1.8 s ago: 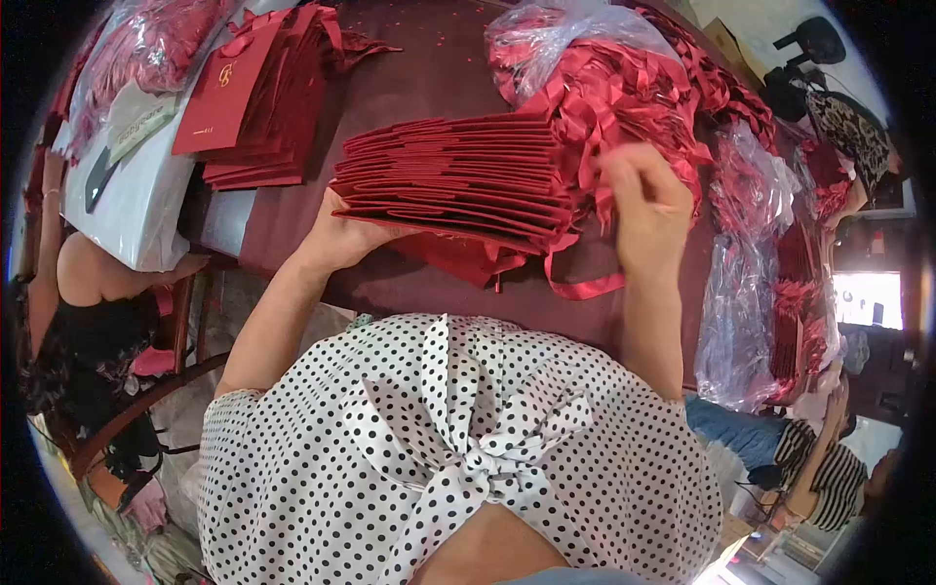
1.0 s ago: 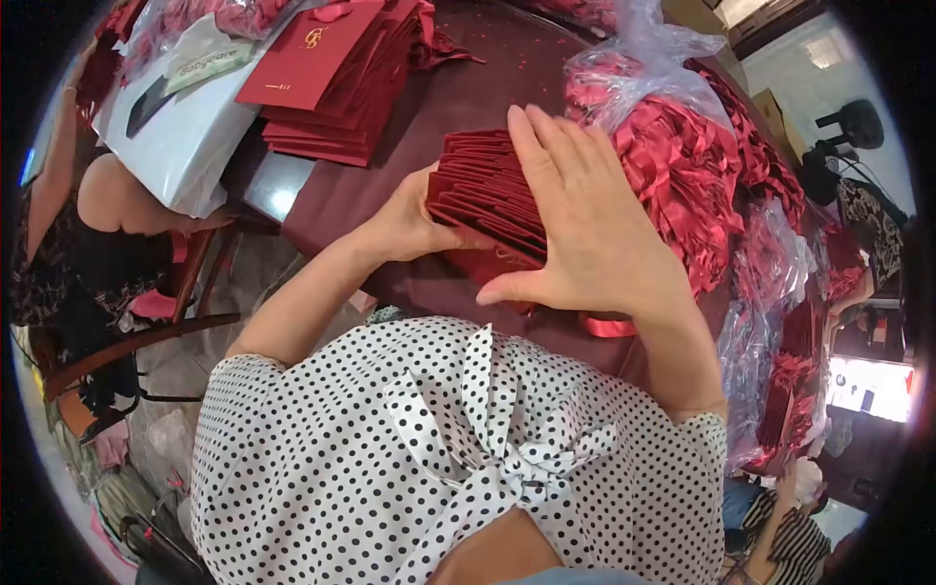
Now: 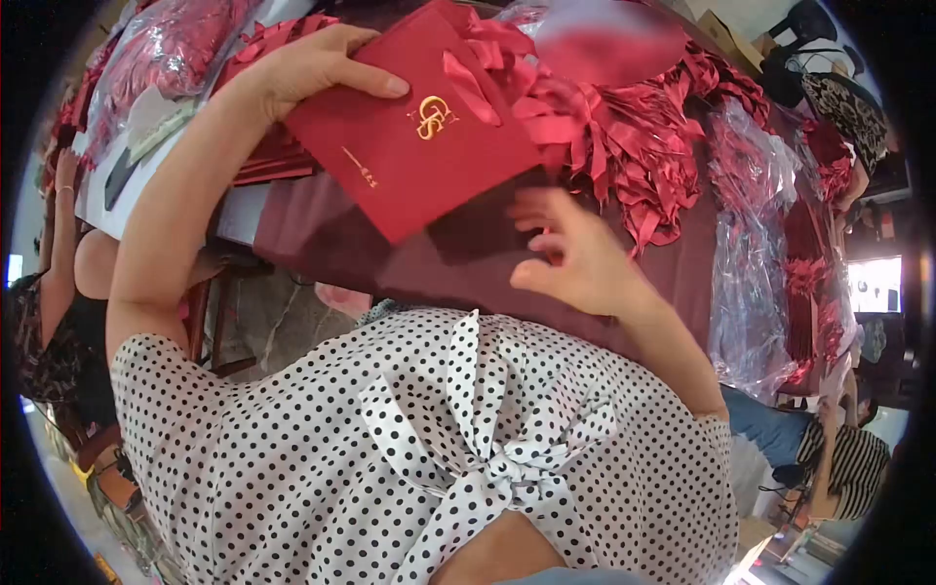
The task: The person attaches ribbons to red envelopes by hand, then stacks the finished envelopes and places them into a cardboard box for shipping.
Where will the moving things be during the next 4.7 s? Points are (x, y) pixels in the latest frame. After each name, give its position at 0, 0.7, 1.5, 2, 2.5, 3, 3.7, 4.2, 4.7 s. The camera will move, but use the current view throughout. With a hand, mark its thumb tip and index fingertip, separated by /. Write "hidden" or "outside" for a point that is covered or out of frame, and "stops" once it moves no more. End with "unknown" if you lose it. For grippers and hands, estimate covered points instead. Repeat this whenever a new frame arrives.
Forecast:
stack of red envelopes with ribbon handles: (417, 124) (502, 91) (481, 122) (411, 115) (398, 147) (422, 95) (460, 147) (445, 135) (404, 105)
left hand: (406, 97)/(413, 76) (434, 144)/(413, 49) (448, 167)/(445, 113) (448, 166)/(443, 104) (384, 142)/(398, 130) (384, 101)/(409, 101) (430, 170)/(429, 118) (396, 124)/(426, 126) (341, 154)/(349, 118)
right hand: (511, 272)/(519, 197) (523, 170)/(528, 113) (526, 215)/(539, 165) (411, 196)/(417, 56) (413, 107)/outside (562, 183)/(587, 141) (484, 182)/(497, 149) (579, 71)/(493, 102) (447, 196)/(480, 109)

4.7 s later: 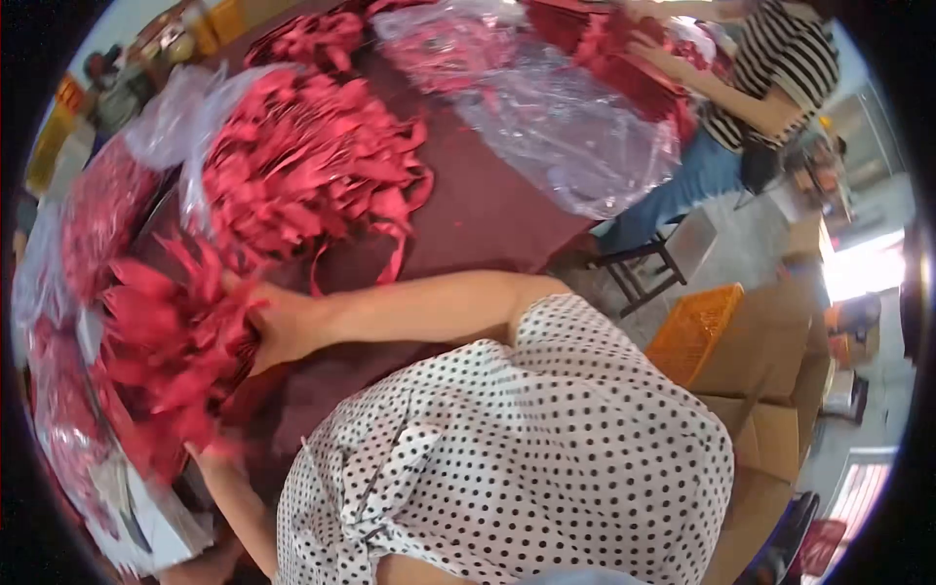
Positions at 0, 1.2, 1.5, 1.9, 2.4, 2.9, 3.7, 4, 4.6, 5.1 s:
stack of red envelopes with ribbon handles: (183, 351) (552, 101) (583, 80) (559, 110) (546, 114) (555, 101) stops
stack of red envelopes with ribbon handles: (129, 424) (129, 424) (129, 424) (129, 424) (129, 424) (129, 424) (129, 424) (129, 424) (129, 424) (144, 400)
left hand: (202, 405)/(181, 378) (522, 55)/(518, 72) (554, 45)/(550, 56) (534, 81)/(529, 94) (534, 79)/(528, 98) (579, 124)/(552, 84) (542, 94)/(530, 78) (333, 262)/(323, 240) (94, 464)/(98, 463) (125, 411)/(120, 413)
right hand: (247, 388)/(198, 320) (590, 62)/(565, 66) (604, 43)/(586, 61) (570, 80)/(600, 92) (537, 75)/(542, 58) (534, 79)/(540, 61) (541, 63)/(571, 24) (537, 77)/(561, 30) (139, 339)/(164, 342) (108, 398)/(120, 396)

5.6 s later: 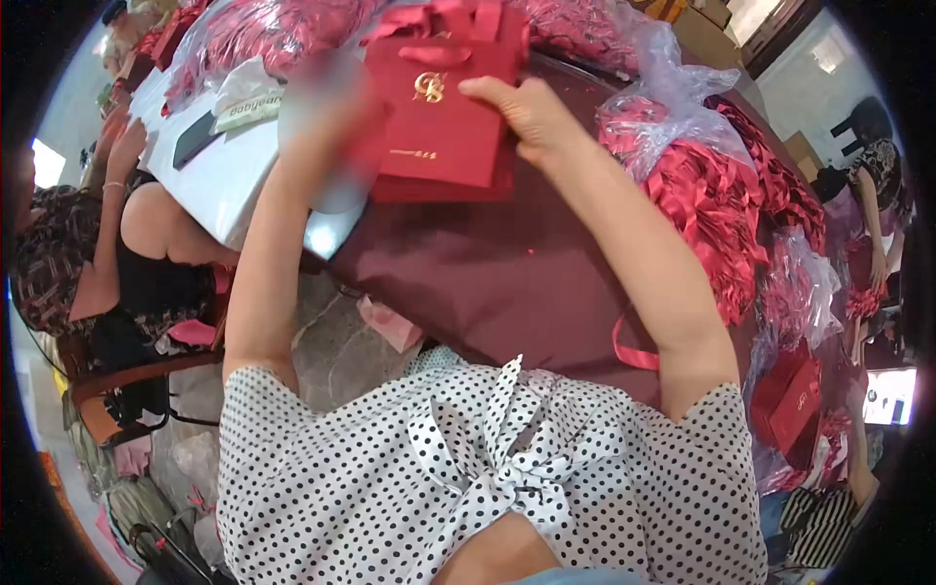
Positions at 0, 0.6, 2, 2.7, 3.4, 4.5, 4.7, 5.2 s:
stack of red envelopes with ribbon handles: (436, 110) (535, 190) (518, 216) (568, 189) (547, 195) (516, 115) (464, 126) (531, 180)
left hand: (371, 90)/(382, 100) (500, 221)/(507, 144) (514, 213)/(513, 155) (542, 230)/(530, 153) (470, 254)/(473, 70) (452, 103)/(466, 93) (437, 142)/(447, 121) (566, 219)/(581, 160)
right hand: (463, 84)/(459, 82) (572, 237)/(577, 176) (571, 252)/(578, 133) (608, 241)/(592, 193) (562, 237)/(561, 188) (581, 195)/(612, 106) (562, 231)/(627, 158) (562, 230)/(602, 183)

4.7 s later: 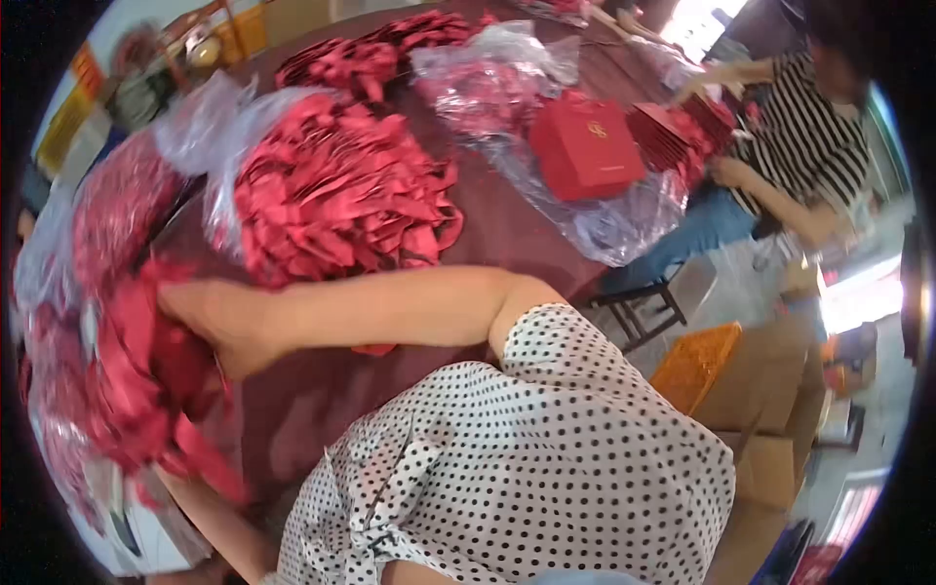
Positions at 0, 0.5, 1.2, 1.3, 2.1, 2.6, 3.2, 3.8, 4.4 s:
stack of red envelopes with ribbon handles: (154, 380) (211, 353) (256, 360) (265, 355) (439, 152) (591, 31) (597, 88) (600, 93) (595, 84)
left hand: (154, 414)/(148, 390) (202, 388)/(174, 340) (203, 398)/(181, 371) (213, 384)/(191, 360) (343, 139)/(354, 127) (364, 128)/(362, 114) (295, 227)/(291, 225) (295, 241)/(288, 244) (289, 246)/(281, 247)
right hand: (211, 392)/(168, 318) (236, 364)/(218, 302) (288, 362)/(257, 296) (300, 348)/(278, 277) (505, 119)/(480, 100) (618, 27)/(613, 27) (611, 79)/(610, 86) (611, 91)/(616, 95) (609, 70)/(639, 63)

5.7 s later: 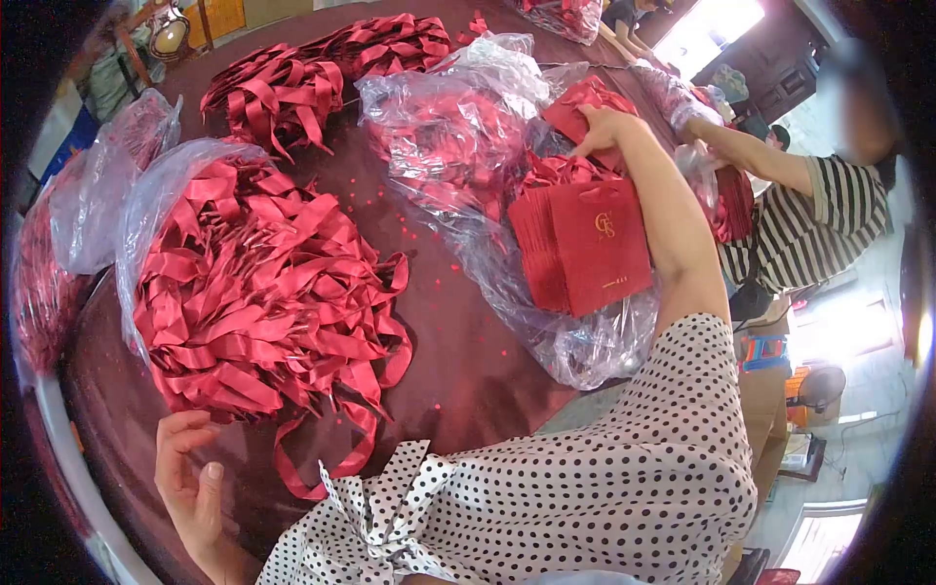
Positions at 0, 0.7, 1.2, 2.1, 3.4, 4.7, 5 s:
stack of red envelopes with ribbon handles: (588, 120) (593, 118) (598, 122) (607, 123) (608, 124) (616, 124) (627, 124)
left hand: (219, 466)/(206, 438) (226, 469)/(214, 442) (225, 480)/(212, 453) (232, 476)/(220, 453) (264, 467)/(262, 464) (376, 488)/(366, 490) (643, 151)/(636, 144)
right hand: (577, 159)/(583, 107) (593, 155)/(614, 111) (601, 146)/(609, 117) (596, 132)/(624, 124) (625, 142)/(638, 120) (618, 144)/(623, 134) (654, 108)/(648, 112)

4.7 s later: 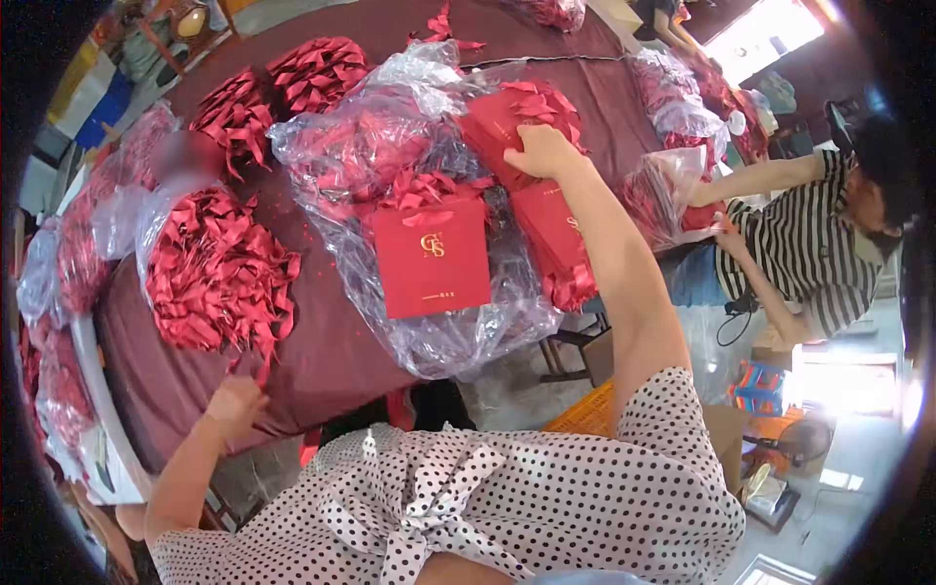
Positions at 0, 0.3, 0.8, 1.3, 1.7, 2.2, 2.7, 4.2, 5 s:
stack of red envelopes with ribbon handles: (512, 132) (515, 133) (525, 129) (533, 120) (519, 123) (526, 131) (521, 126) (564, 111) (669, 70)
single red envelope: hidden hidden (543, 96) (592, 72) (526, 98) (527, 124) hidden hidden hidden
left hand: (262, 403)/(255, 403) (365, 206)/(360, 200) (509, 113)/(496, 117) (525, 88)/(516, 88) (499, 133)/(495, 128) (520, 115)/(497, 112) (519, 112)/(508, 113) (533, 118)/(543, 103) (664, 78)/(661, 77)
right hand: (506, 153)/(526, 140) (546, 114)/(552, 116) (564, 109)/(563, 102) (609, 90)/(608, 84) (534, 133)/(532, 106) (571, 120)/(584, 132) (571, 97)/(546, 129) (575, 134)/(586, 109) (671, 101)/(681, 95)

